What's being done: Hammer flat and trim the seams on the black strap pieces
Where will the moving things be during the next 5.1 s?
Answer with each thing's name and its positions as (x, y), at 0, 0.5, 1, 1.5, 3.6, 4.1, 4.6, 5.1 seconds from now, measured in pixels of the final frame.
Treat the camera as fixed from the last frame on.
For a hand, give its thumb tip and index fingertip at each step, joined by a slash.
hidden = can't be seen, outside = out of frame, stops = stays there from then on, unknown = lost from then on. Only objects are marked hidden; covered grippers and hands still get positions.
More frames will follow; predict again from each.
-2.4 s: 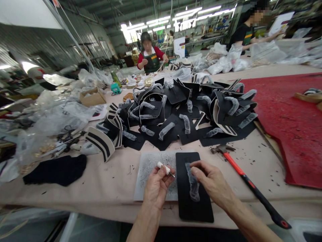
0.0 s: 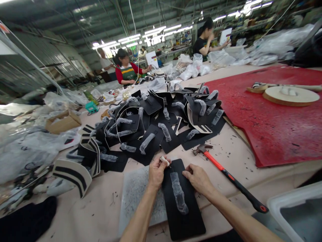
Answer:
left hand: (167, 160)/(166, 157) (168, 161)/(168, 159) (169, 162)/(169, 160) (170, 166)/(173, 164) unknown
right hand: (185, 172)/(187, 174) (184, 169)/(186, 172) (184, 169)/(185, 172) (218, 167)/(221, 165) unknown

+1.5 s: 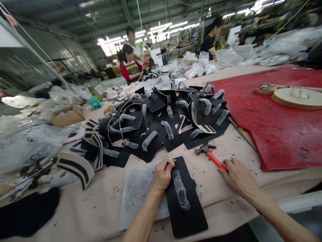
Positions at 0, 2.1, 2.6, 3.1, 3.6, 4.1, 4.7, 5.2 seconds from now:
white-handled metal punch: (171, 162) hidden hidden (171, 160) (164, 158) (151, 171) (148, 169) (169, 163)

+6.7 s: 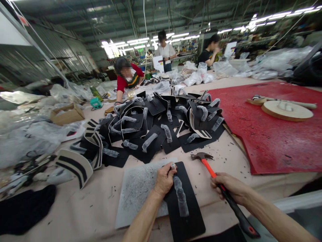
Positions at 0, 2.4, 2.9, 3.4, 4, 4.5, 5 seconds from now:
white-handled metal punch: (173, 167) (131, 190) hidden hidden (139, 181) (141, 181) (167, 162)
black panel with plastic-wrapped handle: (183, 200) (170, 197) hidden hidden hidden hidden hidden
claw hammer with orange and black handle: (220, 186) (211, 170) stops
black panel with plastic-wrapped handle: (150, 143) (150, 143) (150, 143) (150, 143) (147, 145) (177, 192) (181, 197)
left hand: (174, 169)/(177, 169) (140, 187)/(141, 191) unknown
right hand: (213, 180)/(214, 181) (175, 174)/(177, 176) unknown

